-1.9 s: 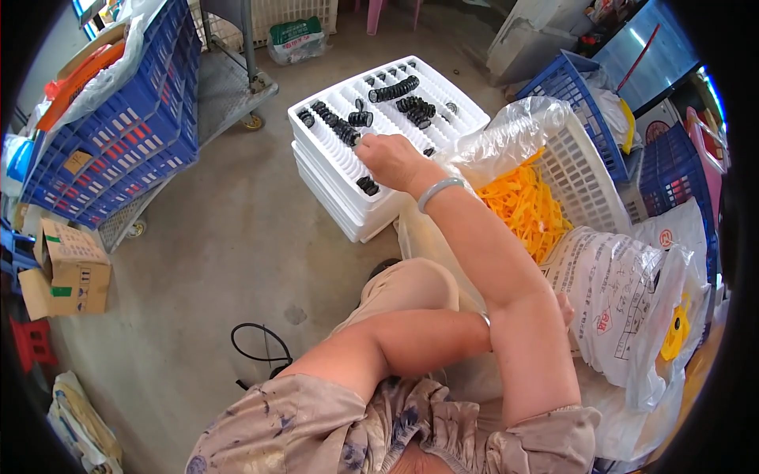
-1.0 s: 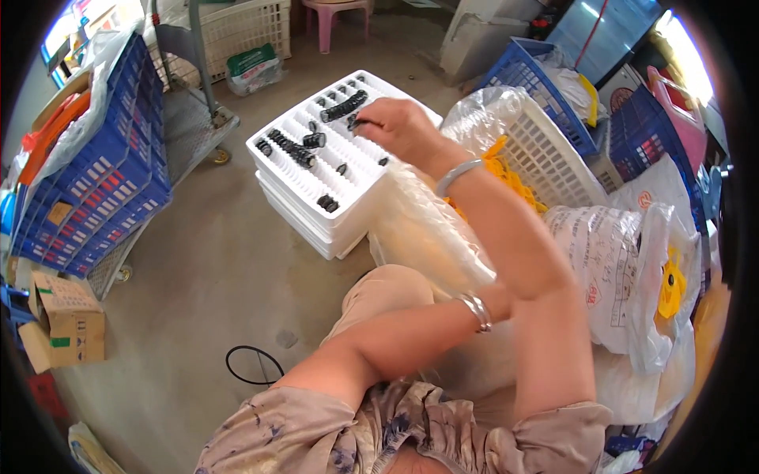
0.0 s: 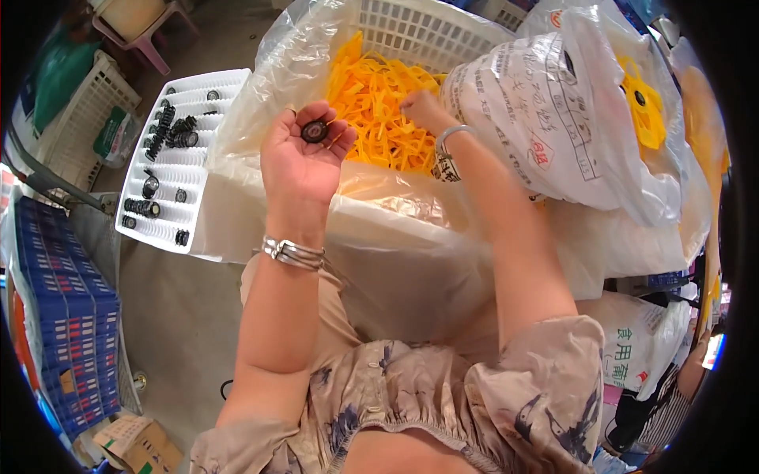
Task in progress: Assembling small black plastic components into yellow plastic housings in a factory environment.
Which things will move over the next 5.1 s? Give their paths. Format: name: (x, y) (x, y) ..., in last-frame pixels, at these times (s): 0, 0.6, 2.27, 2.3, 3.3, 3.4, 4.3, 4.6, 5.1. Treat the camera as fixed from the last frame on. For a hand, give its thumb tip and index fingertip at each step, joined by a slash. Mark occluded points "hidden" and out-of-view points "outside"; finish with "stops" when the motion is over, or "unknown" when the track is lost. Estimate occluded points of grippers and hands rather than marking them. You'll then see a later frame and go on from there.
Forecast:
yellow plastic walkie-talkie housing: hidden hidden (467, 181) (465, 180) (447, 168) (450, 171) (469, 190) stops
small round black speaker: (314, 132) (295, 132) (510, 175) (509, 178) (476, 164) (478, 168) (480, 167) (479, 171) (480, 173)
left hand: (291, 111)/(317, 106) (271, 123)/(297, 107) (469, 174)/(473, 155) (470, 175)/(474, 154) (451, 159)/(449, 136) (457, 161)/(459, 138) (453, 152)/(479, 158) (473, 171)/(482, 161) (463, 167)/(476, 155)
right hand: (399, 111)/(400, 108) (380, 135)/(383, 134) (541, 168)/(524, 131) (536, 177)/(522, 133) (479, 176)/(478, 156) (482, 182)/(481, 158) (480, 181)/(493, 161) (479, 190)/(490, 171) (479, 189)/(495, 169)

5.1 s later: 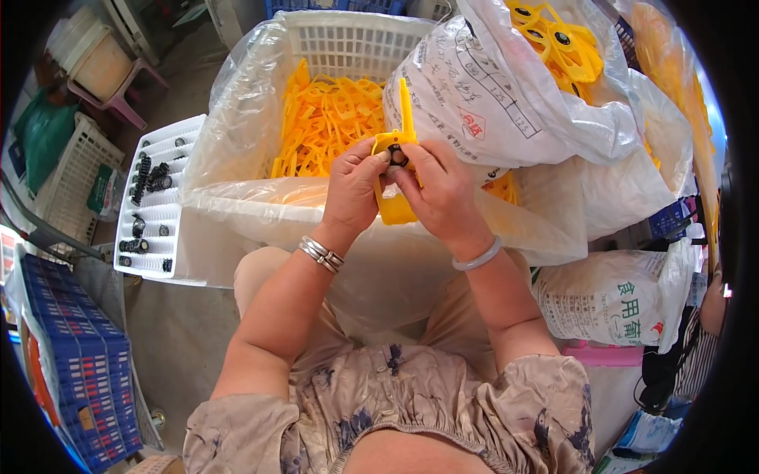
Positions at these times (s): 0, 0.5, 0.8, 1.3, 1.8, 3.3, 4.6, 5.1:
yellow plastic walkie-talkie housing: (396, 175) (402, 166) (407, 168) (401, 169) (408, 167) hidden (562, 32) (562, 32)
yellow plastic walkie-talkie housing: hidden hidden hidden hidden hidden hidden (362, 139) (344, 152)
yellow plastic walkie-talkie housing: hidden hidden hidden hidden hidden hidden (354, 111) (457, 186)
small round black speaker: (398, 155) (400, 148) (405, 150) (398, 149) (406, 150) hidden (563, 25) (563, 25)
small round black speaker: hidden hidden hidden hidden hidden (248, 143) (346, 155) (345, 145)
left hand: (383, 155)/(394, 141) (383, 145)/(393, 133) (392, 153)/(402, 144) (386, 153)/(396, 142) (400, 161)/(408, 137) (222, 137)/(242, 118) (332, 116)/(352, 116) (308, 123)/(339, 114)
right hand: (402, 171)/(407, 147) (408, 158)/(411, 138) (416, 157)/(413, 139) (417, 159)/(410, 139) (426, 158)/(418, 143) (329, 186)/(318, 174) (375, 105)/(361, 99) (467, 150)/(460, 147)

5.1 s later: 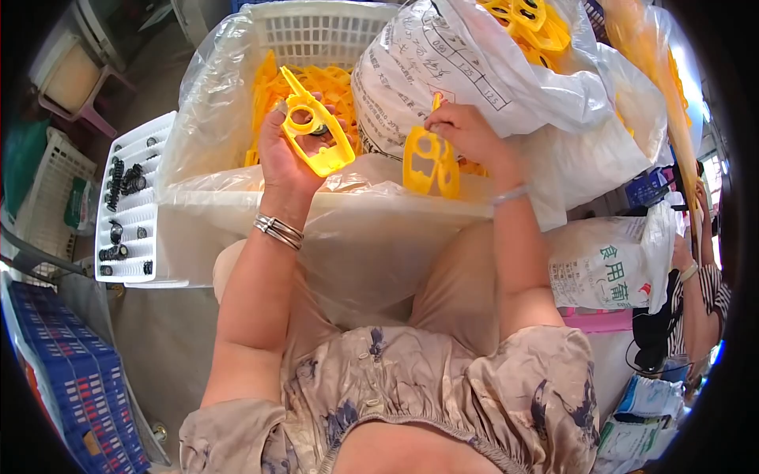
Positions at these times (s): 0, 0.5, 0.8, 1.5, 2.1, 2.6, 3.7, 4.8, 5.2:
yellow plastic walkie-talkie housing: (317, 134) (340, 143) (340, 140) (341, 145) (348, 147) (366, 167) (368, 153) (365, 148) (362, 149)
small round black speaker: (318, 127) (349, 135) (365, 121) (381, 122) (387, 126) (370, 143) (373, 133) (378, 129) (387, 127)
left hand: (280, 108)/(310, 97) (307, 105)/(352, 99) (302, 101)/(354, 91) (306, 103)/(362, 96) (313, 104)/(364, 99) (342, 117)/(393, 135) (355, 114)/(380, 115) (343, 114)/(369, 120) (332, 111)/(372, 115)
right hand: (438, 127)/(431, 124) (430, 130)/(424, 119) (388, 130)/(378, 114) (396, 125)/(391, 113) (389, 137)/(390, 113) (385, 162)/(370, 147) (382, 142)/(382, 123) (385, 134)/(383, 129) (391, 135)/(389, 128)

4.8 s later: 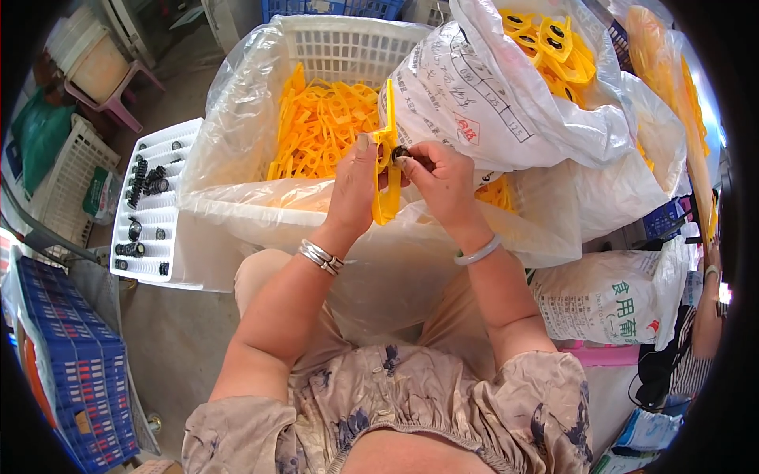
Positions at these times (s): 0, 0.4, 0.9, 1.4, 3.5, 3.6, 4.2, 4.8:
left hand: (367, 139)/(393, 147) (357, 136)/(396, 141) (367, 142)/(397, 153) (366, 141)/(395, 152) (389, 160)/(402, 139) (388, 158)/(402, 139) (376, 151)/(392, 131) (380, 158)/(394, 130)

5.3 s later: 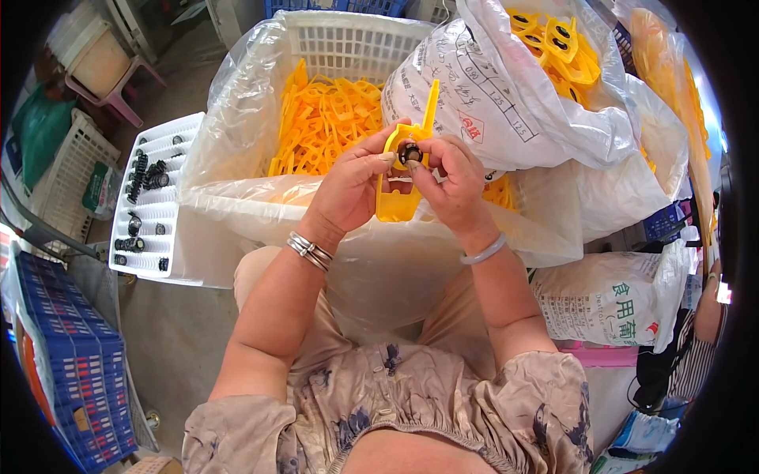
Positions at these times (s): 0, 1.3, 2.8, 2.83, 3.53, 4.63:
left hand: (390, 159)/(409, 124) (390, 160)/(394, 130) (386, 156)/(391, 127) (385, 155)/(389, 126) (383, 166)/(391, 126) (387, 163)/(396, 130)

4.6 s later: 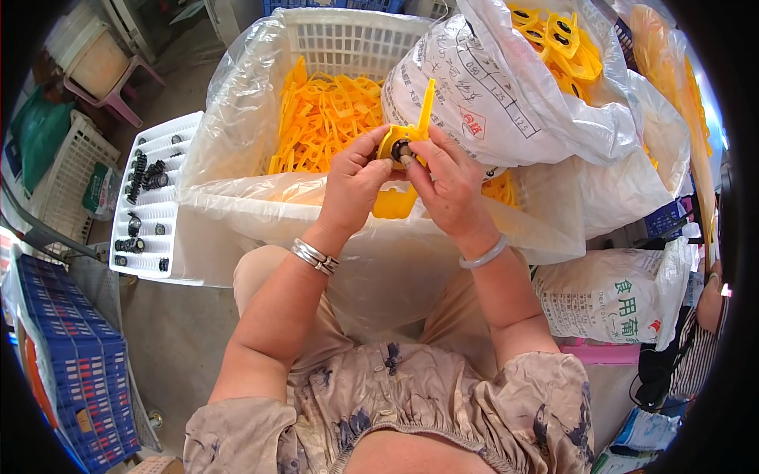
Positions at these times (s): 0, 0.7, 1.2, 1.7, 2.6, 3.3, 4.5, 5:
yellow plastic walkie-talkie housing: (400, 169) (400, 169) (403, 168) (403, 166) (398, 172) (393, 175) (390, 173) (382, 176)
small round black speaker: (402, 150) (402, 150) (406, 149) (407, 147) (399, 153) (393, 154) (393, 153) (382, 162)
left hand: (387, 160)/(395, 127) (385, 157)/(393, 124) (390, 161)/(397, 122) (388, 159)/(397, 123) (388, 155)/(394, 132) (382, 153)/(392, 138) (384, 157)/(387, 130) (378, 170)/(380, 134)
right hand: (417, 158)/(421, 146) (413, 163)/(421, 144) (415, 157)/(420, 139) (417, 157)/(421, 139) (407, 165)/(412, 142) (402, 168)/(402, 149) (410, 155)/(403, 143) (403, 168)/(396, 152)

